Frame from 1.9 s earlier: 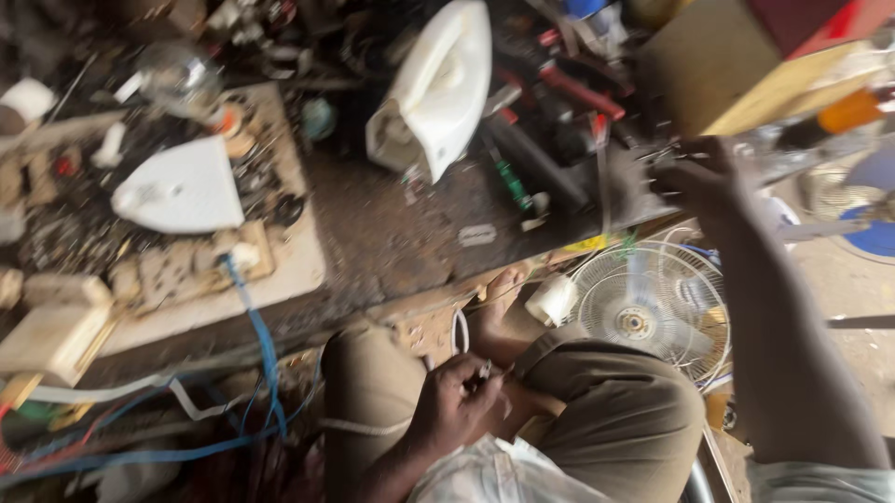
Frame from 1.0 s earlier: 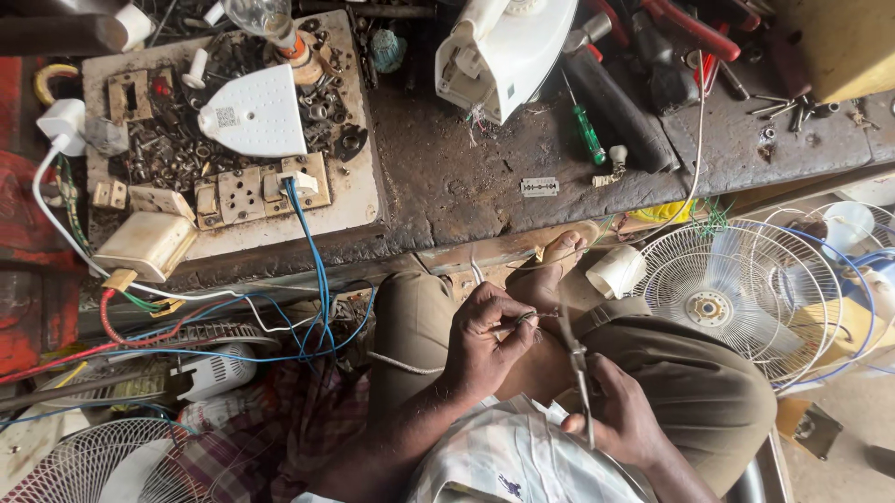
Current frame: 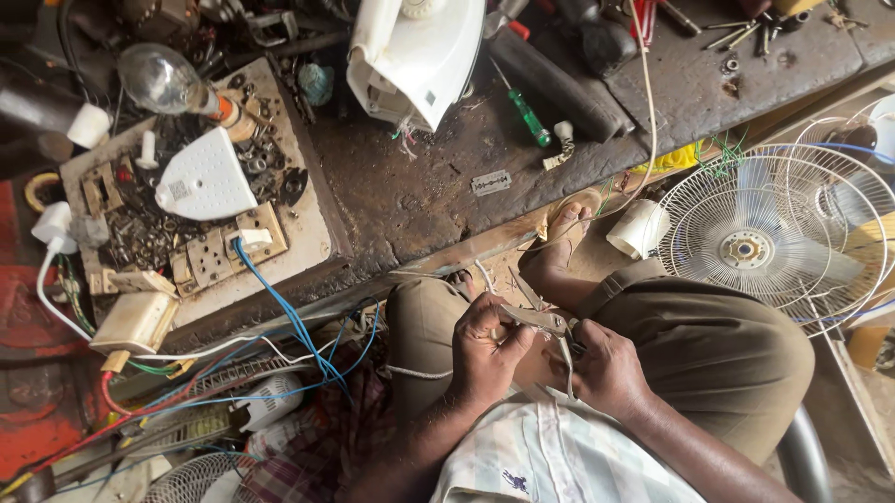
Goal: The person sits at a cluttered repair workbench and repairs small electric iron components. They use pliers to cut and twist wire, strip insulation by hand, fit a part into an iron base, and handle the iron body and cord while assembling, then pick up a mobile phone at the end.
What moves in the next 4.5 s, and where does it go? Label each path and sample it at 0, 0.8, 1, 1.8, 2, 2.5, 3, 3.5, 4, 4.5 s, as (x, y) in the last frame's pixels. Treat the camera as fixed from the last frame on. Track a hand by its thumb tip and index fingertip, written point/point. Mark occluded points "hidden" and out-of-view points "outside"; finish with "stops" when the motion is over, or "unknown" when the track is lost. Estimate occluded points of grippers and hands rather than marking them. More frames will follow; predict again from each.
large metal scissors: (552, 323) (569, 321) (570, 319) (572, 318) (576, 321) (574, 325) (575, 320) (741, 139) (678, 11) (687, 39)
white braided power cord with frayed wire ends: (509, 323) (533, 308) (534, 308) (539, 305) (537, 309) (540, 313) (539, 311) (528, 323) (507, 332) (523, 339)
left hand: (527, 328)/(525, 324) (552, 320)/(551, 316) (554, 321)/(552, 316) (563, 316)/(564, 312) (560, 315)/(560, 316) (563, 320)/(569, 321) (562, 322)/(566, 318) (544, 329)/(543, 336) (515, 338)/(510, 337) (537, 348)/(536, 336)
right hand: (552, 367)/(575, 351) (555, 376)/(594, 333) (560, 376)/(594, 326) (579, 350)/(601, 326) (573, 379)/(600, 316) (572, 375)/(602, 325) (582, 358)/(608, 326) (713, 233)/(709, 214) (667, 85)/(684, 48) (552, 359)/(527, 338)

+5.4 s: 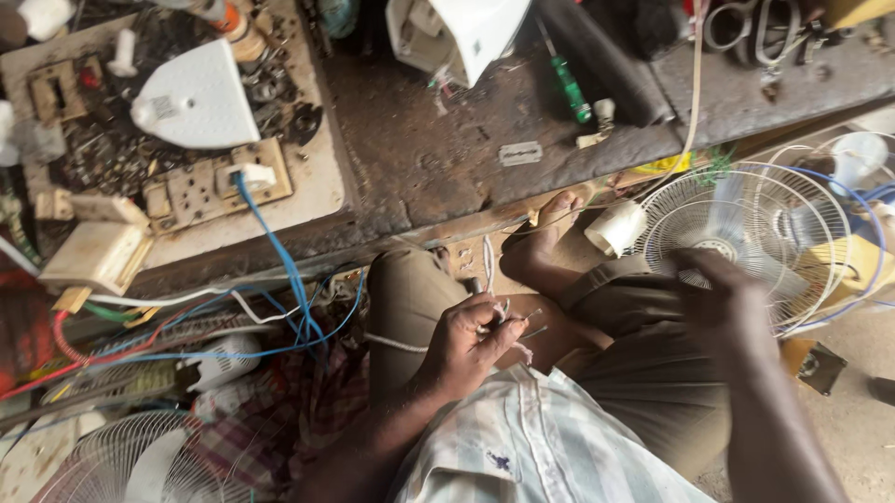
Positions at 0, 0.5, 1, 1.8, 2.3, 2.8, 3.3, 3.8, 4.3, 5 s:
large metal scissors: (755, 22) (755, 22) (755, 22) hidden hidden (682, 275) (591, 328) (568, 312) stops
white braided power cord with frayed wire ends: (505, 316) (511, 314) (527, 328) (514, 321) (501, 305) (513, 302) (520, 310) (532, 319) stops
left hand: (521, 328)/(521, 333) (528, 324)/(519, 331) (535, 333)/(539, 325) (534, 328)/(526, 323) (519, 315)/(520, 302) (531, 306)/(532, 294) (546, 307)/(542, 301) (551, 315)/(544, 307) (556, 315)/(553, 306) (558, 318)/(558, 310)
right hand: (694, 257)/(685, 249) (557, 345)/(560, 324) (565, 337)/(582, 324) (742, 26)/outside outside (697, 336)/(671, 316) (586, 395)/(593, 337) (559, 380)/(598, 339) (561, 351)/(593, 335) (555, 353)/(591, 324)

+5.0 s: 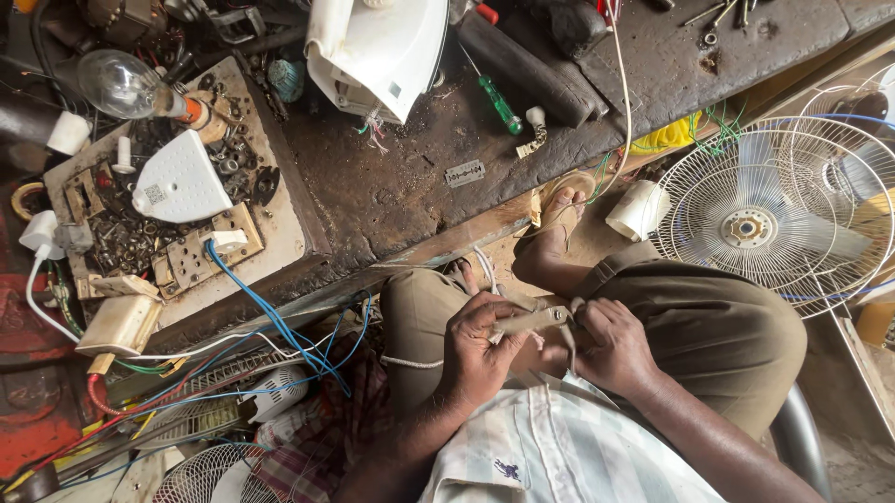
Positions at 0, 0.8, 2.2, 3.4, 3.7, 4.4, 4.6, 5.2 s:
large metal scissors: (555, 316) (558, 319) (555, 323) (551, 322) (552, 319) (710, 15) outside outside
left hand: (528, 324)/(527, 316) (535, 328)/(534, 319) (533, 336)/(534, 326) (532, 328)/(536, 325) (529, 330)/(535, 325) (516, 322)/(517, 321) (509, 325)/(508, 324) (534, 340)/(532, 327)
right hand: (547, 356)/(580, 324) (560, 340)/(584, 326) (566, 348)/(579, 329) (559, 353)/(573, 324) (562, 351)/(582, 328) (717, 67)/(705, 77) outside (543, 349)/(528, 327)

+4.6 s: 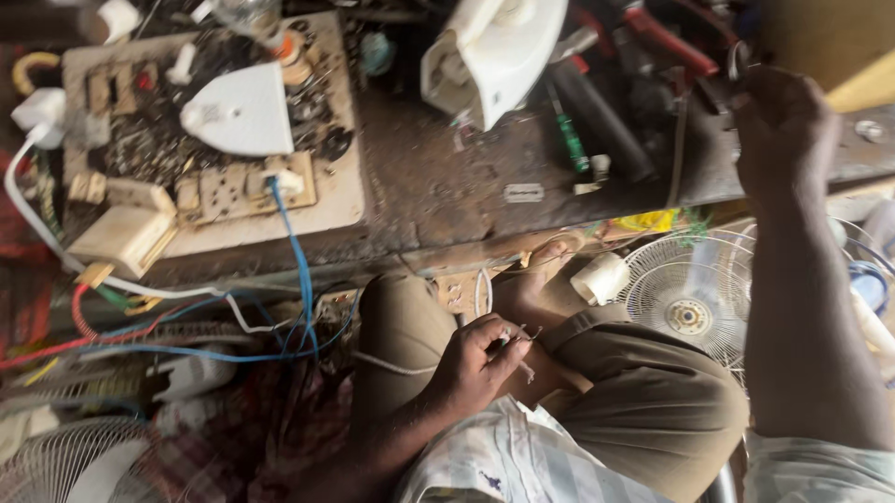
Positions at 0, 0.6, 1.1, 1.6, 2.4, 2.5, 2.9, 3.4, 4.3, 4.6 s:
large metal scissors: (740, 63) (737, 102) (737, 102) (737, 102) (737, 102) (737, 102) (737, 102) (737, 102) hidden hidden
white braided power cord with frayed wire ends: (513, 338) (536, 351) (545, 357) (508, 354) (538, 354) (544, 349) (547, 353) (550, 370) (504, 316) (503, 311)
left hand: (523, 346)/(519, 345) (546, 364)/(545, 352) (552, 370)/(547, 366) (526, 368)/(516, 374) (541, 375)/(533, 367) (539, 369)/(532, 362) (546, 370)/(552, 361) (547, 379)/(553, 367) (503, 327)/(509, 319) (502, 319)/(504, 308)
right hand: (746, 102)/(754, 84) (555, 374)/(551, 349) (562, 380)/(566, 358) (677, 325)/(682, 310) (548, 366)/(555, 329) (555, 362)/(561, 330) (553, 347)/(557, 324) (557, 339)/(560, 324) (695, 67)/(697, 57) (796, 194)/(787, 186)

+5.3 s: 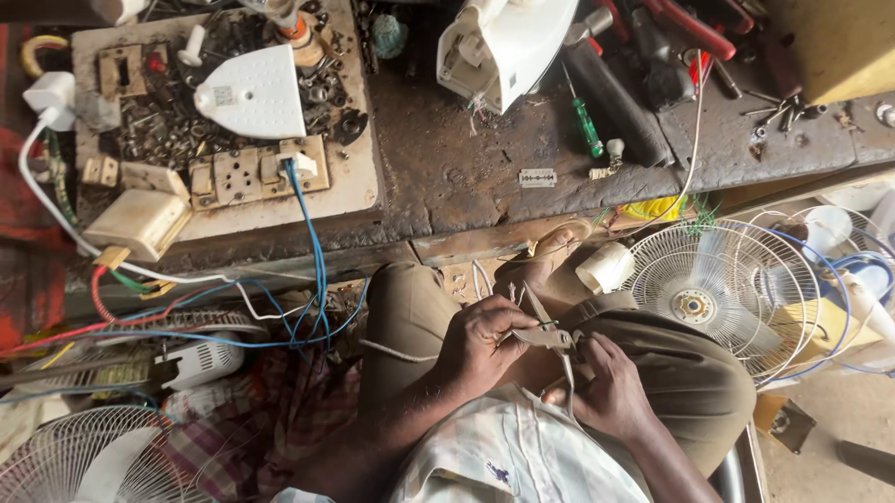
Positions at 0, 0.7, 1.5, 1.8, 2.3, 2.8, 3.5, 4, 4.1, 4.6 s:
large metal scissors: (558, 340) (554, 336) (562, 334) (563, 335) (565, 334) (564, 334) (563, 334) (574, 331) (602, 326) hidden
white braided power cord with frayed wire ends: (520, 333) (526, 327) (539, 330) (540, 330) (540, 330) (536, 334) (532, 332) (542, 329) (538, 329) (560, 341)
left hand: (531, 335)/(533, 321) (533, 336)/(535, 329) (534, 340)/(539, 326) (533, 341)/(541, 325) (541, 337)/(543, 329) (541, 342)/(545, 334) (538, 341)/(541, 331) (541, 336)/(540, 330) (539, 330)/(539, 327) (561, 359)/(566, 348)
right hand: (543, 403)/(579, 354) (550, 366)/(575, 357) (538, 389)/(574, 342) (538, 381)/(575, 343) (550, 374)/(582, 345) (538, 385)/(574, 342) (540, 382)/(575, 345) (549, 380)/(583, 343) (556, 371)/(596, 330) (574, 317)/(572, 305)

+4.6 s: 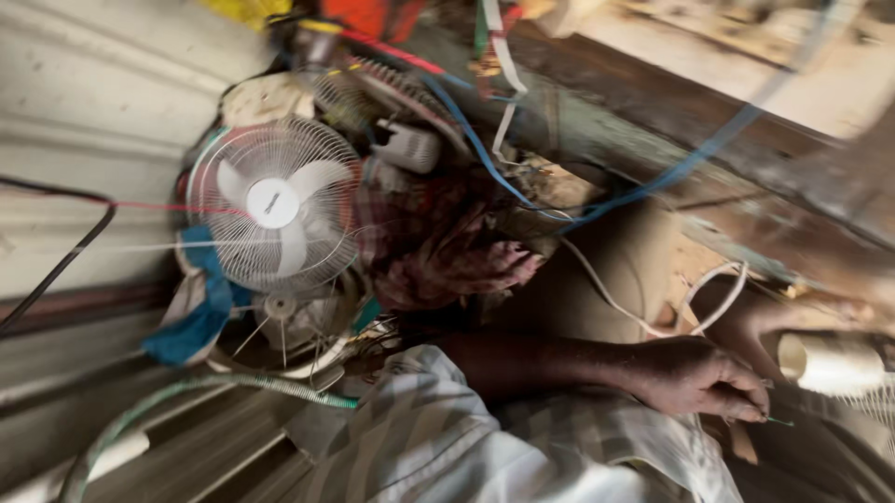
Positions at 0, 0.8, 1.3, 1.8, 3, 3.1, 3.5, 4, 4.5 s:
white braided power cord with frayed wire ends: (758, 408) (686, 311) (718, 391) (692, 386) (735, 401) (740, 403) (777, 407) (771, 388) (755, 370)
left hand: (743, 425)/(754, 418) (755, 404)/(777, 388) (717, 407)/(720, 396) (688, 390)/(683, 387) (726, 413)/(762, 376) (729, 426)/(759, 405) (756, 430)/(787, 407) (746, 389)/(758, 387) (736, 379)/(747, 374)
right hand: (811, 408)/(826, 397) (753, 395)/(758, 380) (730, 410)/(748, 396) outside (745, 446)/(761, 443) (747, 451)/(764, 448) (781, 458)/(791, 458) (792, 458)/(792, 445) (809, 433)/(831, 437)

